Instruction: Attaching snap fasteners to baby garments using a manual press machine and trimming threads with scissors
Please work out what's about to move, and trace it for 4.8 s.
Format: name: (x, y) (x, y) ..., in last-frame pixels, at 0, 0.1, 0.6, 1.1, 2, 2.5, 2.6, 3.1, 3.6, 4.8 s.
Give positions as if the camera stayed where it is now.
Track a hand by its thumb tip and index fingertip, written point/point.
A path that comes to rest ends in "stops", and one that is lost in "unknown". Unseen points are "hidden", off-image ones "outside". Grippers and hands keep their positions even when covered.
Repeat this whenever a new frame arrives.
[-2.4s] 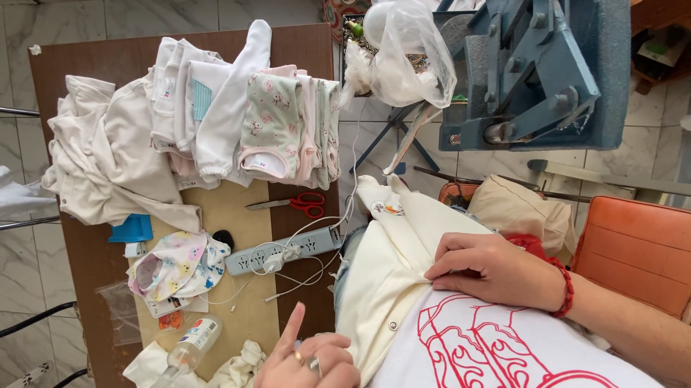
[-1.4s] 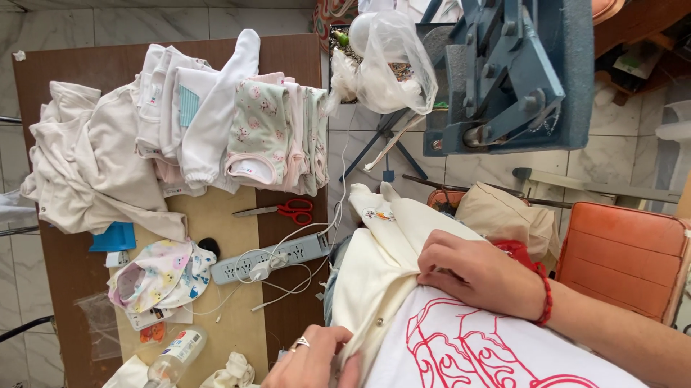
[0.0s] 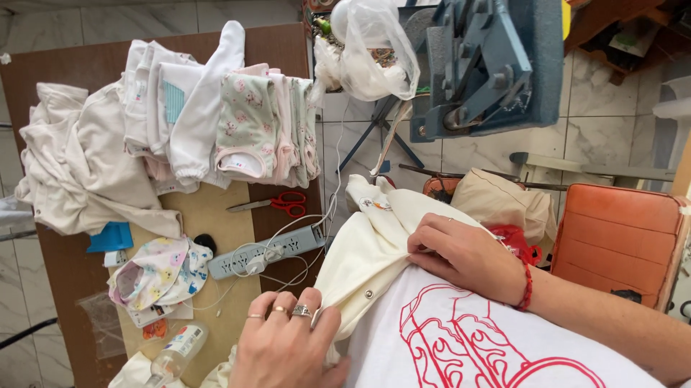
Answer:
cream baby garment with embroidery: (376, 257) (375, 253) (377, 243) (376, 244) (401, 214) (456, 221) (459, 224) (418, 213) (411, 208) (416, 163)
left hand: (340, 351)/(320, 322) (316, 326)/(319, 319) (319, 307)/(322, 297) (316, 353)/(320, 312) (411, 260)/(406, 262) (414, 263)/(411, 265) (415, 264)/(411, 266) (415, 267)/(416, 261) (410, 244)/(408, 241) (418, 129)/(414, 129)
right hand: (412, 257)/(416, 254) (411, 257)/(417, 254) (415, 258)/(426, 258) (427, 265)/(419, 264) (435, 264)/(427, 248) (594, 266)/(579, 252) (605, 278)/(595, 263) (441, 262)/(436, 250) (430, 231)/(431, 237) (466, 188)/(457, 178)

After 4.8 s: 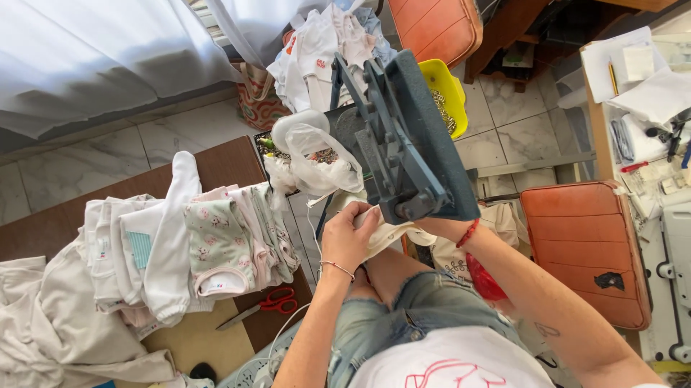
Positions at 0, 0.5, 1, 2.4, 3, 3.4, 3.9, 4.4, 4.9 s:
cream baby garment with embroidery: (387, 232) (397, 231) (395, 238) (421, 289) (416, 284) (420, 276) (421, 272) (438, 260) (432, 250)
left hand: (379, 215)/(375, 215) (377, 217)/(374, 217) (374, 221)/(373, 219) (439, 330)/(444, 327) (425, 320)/(411, 341) (424, 314)/(411, 317) (441, 309)/(437, 309) (444, 299)/(436, 283) (439, 293)/(432, 286)
right hand: (438, 233)/(426, 227) (434, 249)/(428, 240) (420, 217)/(412, 205) (442, 291)/(439, 303) (447, 334)/(441, 318) (440, 310)/(439, 307) (446, 306)/(440, 303) (453, 295)/(452, 304) (450, 190)/(432, 183)

